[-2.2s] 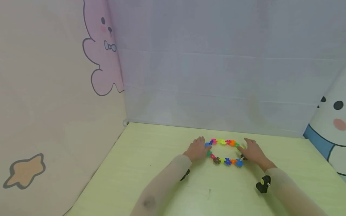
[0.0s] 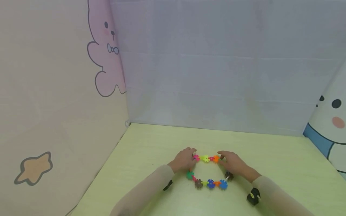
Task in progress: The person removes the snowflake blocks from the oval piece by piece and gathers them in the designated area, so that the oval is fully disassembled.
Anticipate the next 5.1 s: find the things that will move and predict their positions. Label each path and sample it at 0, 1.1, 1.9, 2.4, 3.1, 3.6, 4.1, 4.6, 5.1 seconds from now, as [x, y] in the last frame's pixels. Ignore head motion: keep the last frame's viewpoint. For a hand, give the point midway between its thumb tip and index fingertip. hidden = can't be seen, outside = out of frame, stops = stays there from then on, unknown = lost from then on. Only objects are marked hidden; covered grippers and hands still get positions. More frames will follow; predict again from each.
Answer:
multicolored chain of snowflake blocks: [209, 172] [203, 173] [205, 172] [206, 169] [203, 165] [203, 166] [202, 166] [203, 166] [205, 167]
orange snowflake block: [216, 159] [211, 160] [215, 159] [214, 154] [207, 147] [206, 147] [204, 147] stops
yellow snowflake block: hidden hidden hidden [221, 162] hidden hidden [213, 150] stops
left hand: [195, 156] [192, 159] [192, 158] [190, 159] [201, 150] [203, 148] stops
right hand: [217, 157] [210, 161] [213, 159] [212, 154] [207, 148] [205, 148] [209, 151] stops

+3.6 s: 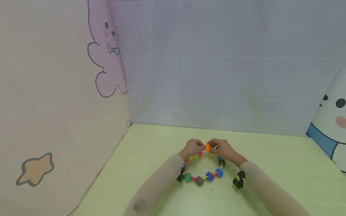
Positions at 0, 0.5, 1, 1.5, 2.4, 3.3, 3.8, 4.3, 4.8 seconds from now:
orange snowflake block: [208, 148] [205, 147] [204, 148] [204, 148] [197, 145] [159, 143] [153, 143] [153, 142] hidden
left hand: [204, 148] [203, 146] [203, 148] [206, 147] [197, 143] [160, 144] [153, 143] [152, 142] [159, 142]

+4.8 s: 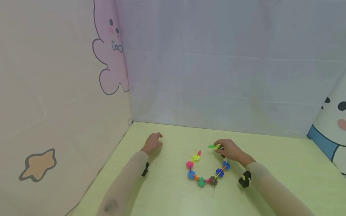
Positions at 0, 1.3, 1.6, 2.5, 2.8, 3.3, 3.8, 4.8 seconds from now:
green snowflake block: [211, 146] [211, 146] [212, 146] [211, 146] [211, 146] [207, 143] [187, 139] [168, 145]
left hand: [161, 141] [207, 148] [209, 148] [211, 147] [211, 146] [207, 144] [187, 140] [167, 144]

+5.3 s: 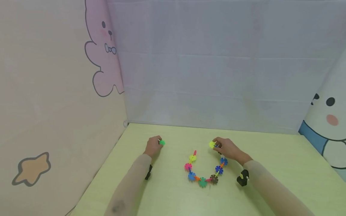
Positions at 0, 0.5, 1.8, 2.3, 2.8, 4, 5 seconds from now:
multicolored chain of snowflake blocks: [206, 166] [206, 167] [206, 170] [206, 172] [205, 172] [211, 175] [211, 176]
yellow snowflake block: [212, 145] [211, 146] [206, 146] [205, 148] [204, 148] [201, 151] [197, 149]
blue snowflake block: [217, 146] [216, 147] [211, 146] [210, 147] [209, 149] [206, 151] [205, 151]
left hand: [162, 143] [161, 142] [198, 148] [202, 148] [201, 148] [200, 151] [198, 148]
right hand: [212, 146] [211, 147] [207, 147] [206, 148] [209, 152] stops

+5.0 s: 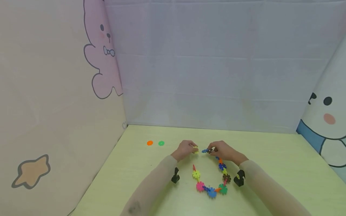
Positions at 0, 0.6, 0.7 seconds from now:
yellow snowflake block: [196, 150] [179, 143] [176, 143]
left hand: [197, 149] [178, 143] [175, 143]

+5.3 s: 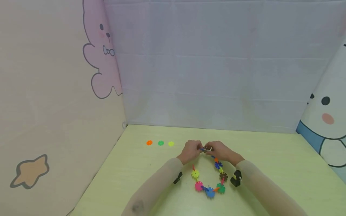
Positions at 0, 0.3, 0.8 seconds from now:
blue snowflake block: [203, 149] [201, 149] [193, 147]
left hand: [201, 150] [201, 150] [193, 148]

